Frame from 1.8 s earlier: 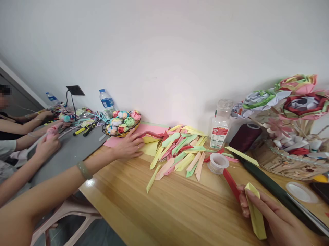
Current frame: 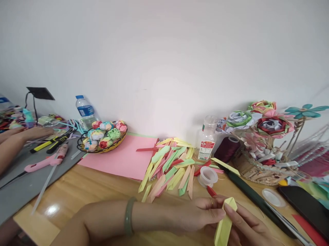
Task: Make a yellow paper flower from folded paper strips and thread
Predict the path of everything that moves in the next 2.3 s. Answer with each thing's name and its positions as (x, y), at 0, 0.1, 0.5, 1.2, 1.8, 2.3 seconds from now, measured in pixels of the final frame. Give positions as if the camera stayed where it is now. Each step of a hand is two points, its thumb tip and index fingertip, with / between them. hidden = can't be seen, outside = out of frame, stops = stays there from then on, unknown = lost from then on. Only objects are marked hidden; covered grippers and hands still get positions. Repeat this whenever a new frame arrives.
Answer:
stack of folded yellow paper strips: (225, 222) (220, 218) (198, 197) (193, 199) (192, 200) (186, 178)
folded red paper strip: hidden (211, 191) (224, 202) stops
left hand: (232, 212)/(240, 221) (224, 206)/(230, 222) (207, 194)/(204, 203) (201, 191)/(203, 195) (200, 193)/(200, 205) (191, 181)/(189, 195)

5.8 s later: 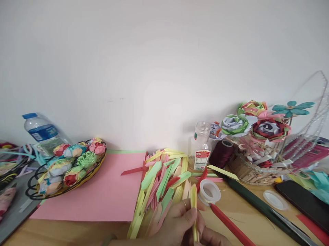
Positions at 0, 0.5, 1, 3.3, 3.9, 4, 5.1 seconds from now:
stack of folded yellow paper strips: (195, 212) (189, 204) (190, 204) (197, 221) (208, 225) (212, 235) outside
left hand: (195, 204)/(201, 210) (192, 198)/(197, 208) (193, 200)/(199, 208) (204, 215)/(210, 213) (214, 237)/outside (217, 244)/outside (176, 180)/(179, 180)

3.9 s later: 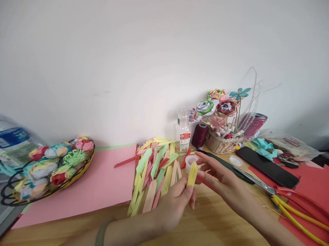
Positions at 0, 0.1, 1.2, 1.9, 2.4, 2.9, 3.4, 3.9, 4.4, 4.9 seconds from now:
stack of folded yellow paper strips: (192, 176) (195, 181) (216, 223) (216, 223) (216, 223) (212, 217) (197, 199) (195, 190) (198, 191) (196, 187)
folded peach paper strip: hidden hidden (181, 177) (185, 182) (190, 188) (199, 208) stops
left hand: (197, 183)/(200, 193) (199, 187)/(202, 196) (167, 159)/(169, 160) (161, 160)/(166, 157) (164, 161)/(166, 157) (175, 166)/(176, 163) (208, 208)/(209, 205) (197, 192)/(197, 203) (197, 197)/(201, 200) (198, 192)/(199, 189)

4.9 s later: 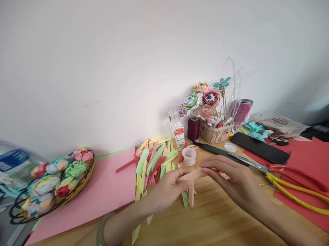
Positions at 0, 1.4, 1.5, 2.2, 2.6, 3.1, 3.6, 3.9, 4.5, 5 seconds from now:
stack of folded yellow paper strips: (190, 176) (190, 165) (190, 164) (198, 176) (194, 173) (189, 172) (190, 171) (203, 186) (249, 214) (249, 214)
small bunch of folded yellow paper strips: hidden hidden hidden hidden hidden hidden hidden (168, 177) (172, 177) (180, 171)
folded peach paper strip: hidden (207, 168) (200, 182) (202, 189) hidden hidden hidden hidden hidden hidden
left hand: (194, 180)/(196, 178) (190, 171)/(193, 176) (190, 171)/(195, 175) (201, 191)/(206, 200) (199, 186)/(196, 194) (199, 180)/(200, 185) (200, 185)/(196, 194) (201, 198)/(204, 207) (169, 175)/(168, 172) (183, 168)/(178, 164)
right hand: (204, 170)/(200, 170) (222, 161)/(218, 160) (208, 171)/(205, 168) (198, 172)/(195, 172) (196, 172)/(193, 162) (186, 190)/(187, 157) (191, 187)/(193, 154) (203, 175)/(196, 165) (225, 174)/(219, 165) (181, 164)/(183, 171)

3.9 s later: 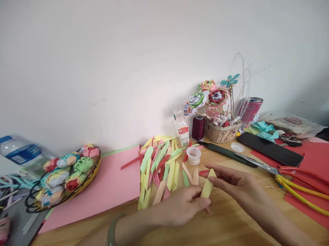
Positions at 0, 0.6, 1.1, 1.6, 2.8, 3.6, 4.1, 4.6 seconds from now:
stack of folded yellow paper strips: (208, 186) (253, 215) stops
small bunch of folded yellow paper strips: (173, 175) (176, 175) (184, 169) (188, 167) (228, 212) (214, 189) (190, 161) (192, 164)
left hand: (206, 197)/(209, 207) (173, 173)/(172, 171) (187, 167)/(183, 162) (182, 163)/(184, 164) (210, 208)/(228, 209) (207, 191)/(214, 183) (191, 164)/(194, 161) (195, 165)/(201, 166)
right hand: (208, 174)/(201, 164) (231, 174)/(225, 165) (186, 163)/(187, 170) (192, 156)/(190, 160) (222, 192)/(235, 192) unknown

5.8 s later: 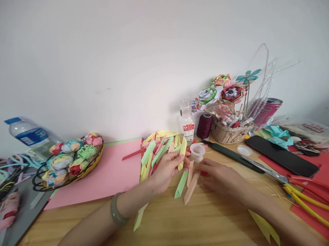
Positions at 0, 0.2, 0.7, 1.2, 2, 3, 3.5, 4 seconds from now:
small bunch of folded yellow paper strips: (182, 153) (173, 143) (163, 134) (166, 135) (169, 140) (182, 151) (181, 154) hidden
left hand: (186, 155)/(189, 159) (176, 143)/(180, 145) (166, 134)/(170, 133) (168, 137)/(172, 137) (169, 139)/(171, 140) (188, 156)/(189, 156) (192, 160)/(191, 160) unknown

